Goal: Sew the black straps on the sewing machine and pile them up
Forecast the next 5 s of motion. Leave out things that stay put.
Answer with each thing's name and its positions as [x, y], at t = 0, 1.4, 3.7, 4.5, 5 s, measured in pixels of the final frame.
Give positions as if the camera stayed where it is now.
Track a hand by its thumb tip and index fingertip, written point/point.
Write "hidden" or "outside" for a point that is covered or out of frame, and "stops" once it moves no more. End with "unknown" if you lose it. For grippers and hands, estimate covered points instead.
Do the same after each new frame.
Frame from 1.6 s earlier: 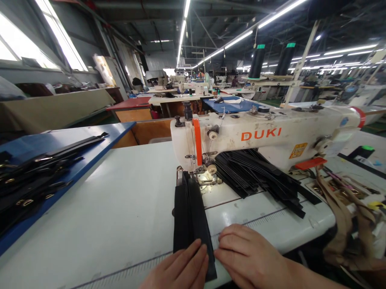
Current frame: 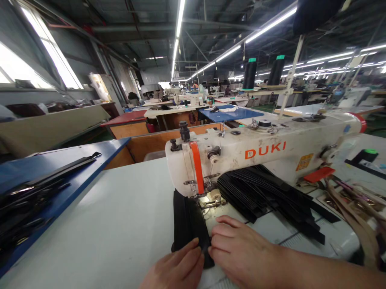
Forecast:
black zipper strap with metal pull: [190, 225] [148, 259] hidden hidden hidden
left hand: [195, 274]/[206, 261] outside/[181, 285] unknown
right hand: [217, 266]/[215, 262] [213, 233]/[209, 242] [275, 182]/[270, 183] unknown

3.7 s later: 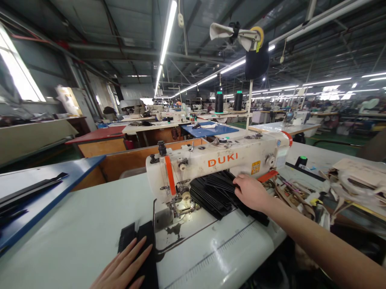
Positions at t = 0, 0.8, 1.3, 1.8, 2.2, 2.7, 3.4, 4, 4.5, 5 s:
black zipper strap with metal pull: hidden hidden hidden outside outside outside outside [160, 274] [162, 269] [162, 265]
plain black fabric strap: [242, 191] hidden hidden outside outside outside outside [171, 278] [172, 271] [172, 268]

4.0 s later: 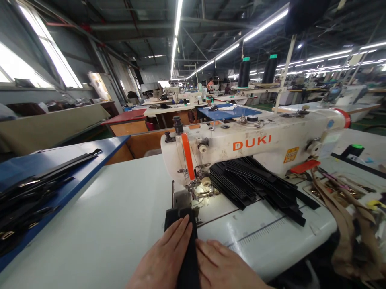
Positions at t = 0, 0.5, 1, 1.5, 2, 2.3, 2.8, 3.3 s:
black zipper strap with metal pull: [180, 250] [181, 246] [181, 242] [180, 242] [181, 247] [181, 250] [180, 255] [181, 235]
plain black fabric strap: [189, 255] [191, 249] [191, 246] [190, 246] [190, 250] [189, 254] [190, 260] [194, 241]
left hand: [169, 259]/[197, 228] [170, 256]/[195, 228] [171, 249]/[193, 226] [171, 252]/[194, 226] [172, 251]/[195, 226] [175, 242]/[196, 224] [183, 238]/[195, 223] [188, 216]/[196, 204]
right hand: [193, 277]/[184, 259] [194, 274]/[184, 259] [190, 275]/[183, 263] [190, 275]/[184, 262] [192, 270]/[184, 259] [197, 263]/[194, 254] [193, 254]/[197, 255] [196, 228]/[200, 228]

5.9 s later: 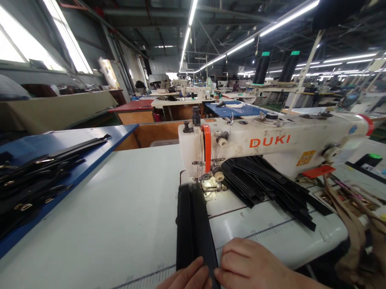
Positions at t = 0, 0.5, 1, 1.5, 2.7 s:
black zipper strap with metal pull: [187, 230] [186, 230] [186, 207] [187, 191] [159, 213]
plain black fabric strap: [203, 233] [202, 231] [201, 212] [197, 205] [174, 203]
right hand: [219, 280]/[219, 279] [216, 278]/[219, 279] [214, 237]/[215, 241] [210, 205]/[207, 205] [216, 215]/[209, 226]

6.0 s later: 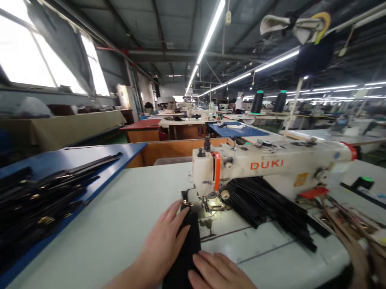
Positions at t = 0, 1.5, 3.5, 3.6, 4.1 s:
black zipper strap with metal pull: [186, 245] [194, 236] [191, 251] [190, 251] [183, 244]
plain black fabric strap: hidden [286, 183] [208, 276] [206, 275] [198, 253]
left hand: [184, 225]/[188, 210] [190, 239]/[193, 217] unknown
right hand: [202, 286]/[188, 275] [302, 188]/[296, 189] [211, 266]/[204, 270] [210, 265]/[201, 266] [199, 278]/[185, 266]

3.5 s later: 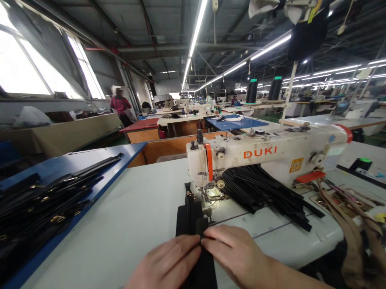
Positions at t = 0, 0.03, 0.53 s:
plain black fabric strap: [205, 257] [204, 256] [199, 239]
right hand: [207, 248]/[203, 252] [207, 247]/[200, 249] [201, 260]/[187, 251]

